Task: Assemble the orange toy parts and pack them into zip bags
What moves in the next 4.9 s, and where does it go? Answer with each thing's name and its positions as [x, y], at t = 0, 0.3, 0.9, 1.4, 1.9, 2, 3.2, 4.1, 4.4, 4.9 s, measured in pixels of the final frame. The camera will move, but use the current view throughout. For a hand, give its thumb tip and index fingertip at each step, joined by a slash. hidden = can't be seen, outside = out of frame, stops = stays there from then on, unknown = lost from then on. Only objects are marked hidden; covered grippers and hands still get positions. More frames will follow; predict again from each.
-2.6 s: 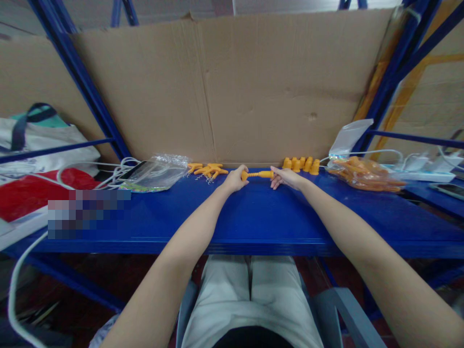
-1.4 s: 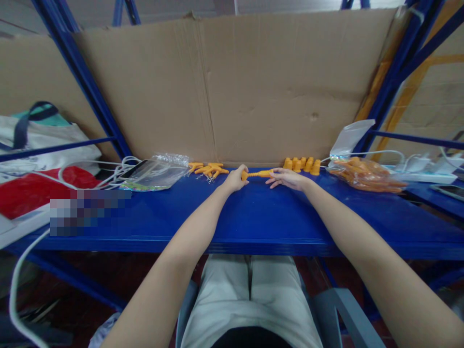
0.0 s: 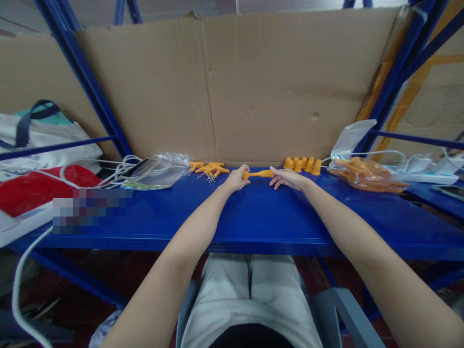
orange T-handle corkscrew: [249, 175] [249, 175] [249, 176] [249, 175] [249, 175] [250, 174] [273, 170] stops
orange plastic sleeve cap: [267, 174] [266, 174] [266, 175] [266, 175] [266, 174] [266, 174] [276, 177] stops
orange T-handle corkscrew: hidden hidden hidden hidden hidden hidden [229, 175] [240, 172] [247, 179] [247, 181]
left hand: [248, 184]/[249, 174] [248, 183]/[248, 174] [248, 184]/[249, 174] [248, 183]/[249, 174] [248, 183]/[249, 173] [248, 183]/[250, 171] [231, 177]/[229, 175] [236, 177]/[241, 175] [246, 181]/[249, 184] [239, 182]/[246, 179]
right hand: [268, 167]/[269, 178] [268, 172]/[268, 176] [267, 164]/[269, 179] [268, 166]/[269, 180] [268, 166]/[269, 181] [269, 166]/[269, 179] [273, 180]/[272, 173] stops

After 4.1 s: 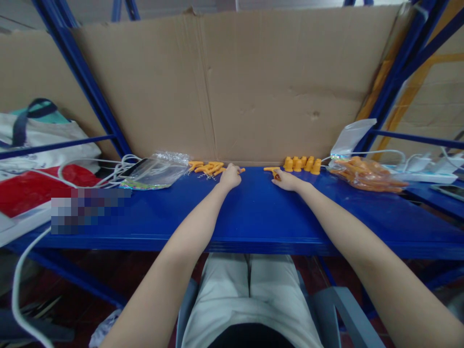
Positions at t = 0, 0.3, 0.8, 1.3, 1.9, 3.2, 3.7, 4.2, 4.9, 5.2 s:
orange T-handle corkscrew: [240, 171] [247, 179] [247, 181] [248, 181] [247, 181] [247, 174] stops
orange plastic sleeve cap: [316, 167] [316, 167] [316, 167] [316, 167] [317, 167] [274, 172] [270, 172] [261, 173] stops
left hand: [236, 176]/[241, 175] [246, 181]/[248, 183] [238, 182]/[246, 179] [239, 180]/[244, 178] [240, 180]/[245, 178] [239, 175]/[243, 172] [239, 175]/[242, 172] [242, 178]/[243, 171] stops
right hand: [273, 180]/[272, 174] [273, 180]/[272, 173] [273, 180]/[272, 171] [278, 168]/[279, 164] [307, 172]/[314, 163] [277, 175]/[270, 169] [273, 176]/[265, 170] [264, 176]/[257, 171] [264, 176]/[265, 167] [265, 169]/[268, 175]

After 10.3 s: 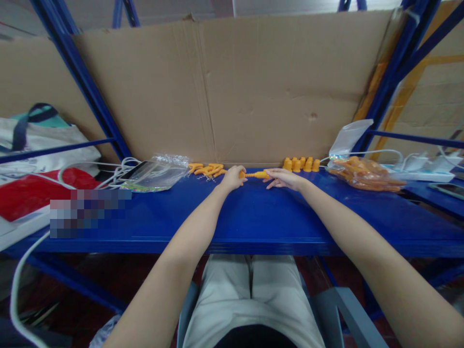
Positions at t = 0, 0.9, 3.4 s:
orange T-handle corkscrew: [246, 175] [246, 175] [257, 171]
left hand: [244, 179]/[245, 174] [244, 179]/[245, 174] [224, 178]/[217, 170]
right hand: [263, 170]/[260, 173] [263, 171]/[260, 174] [266, 181]/[270, 172]

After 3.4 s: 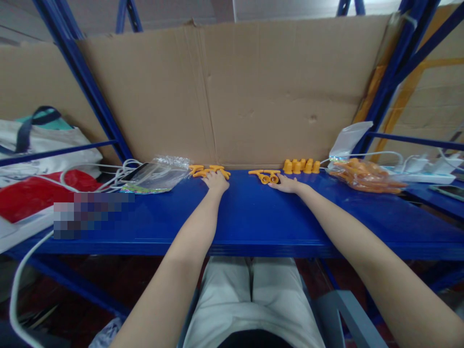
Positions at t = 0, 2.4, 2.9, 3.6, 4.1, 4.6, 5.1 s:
orange T-handle corkscrew: [223, 174] [237, 181] [238, 181] [244, 181] stops
orange plastic sleeve cap: [288, 167] [288, 167] [288, 167] [281, 171] [278, 169] [282, 168] [277, 169]
left hand: [224, 180]/[218, 172] [235, 183]/[239, 181] [236, 183]/[240, 181] [241, 181]/[243, 180] stops

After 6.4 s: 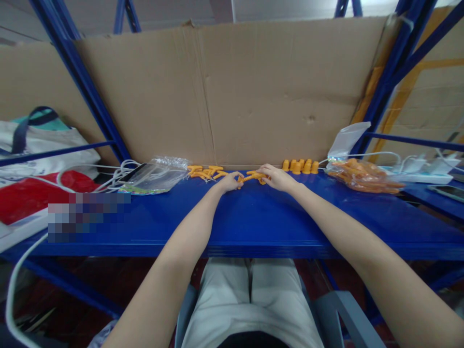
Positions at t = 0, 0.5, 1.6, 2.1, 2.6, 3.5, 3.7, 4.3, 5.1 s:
left hand: [242, 184]/[244, 179] [241, 184]/[242, 176] [241, 182]/[243, 175] [242, 181]/[243, 175] [243, 182]/[244, 176] [244, 183]/[244, 176] [248, 184]/[246, 177] [256, 184]/[252, 177] [251, 181]/[251, 175]
right hand: [262, 177]/[253, 173] [260, 178]/[257, 166] [260, 173]/[262, 173] [262, 168]/[262, 178] [264, 177]/[266, 173] [263, 170]/[267, 176] [263, 169]/[266, 175] [271, 166]/[272, 173] [272, 167]/[269, 175]

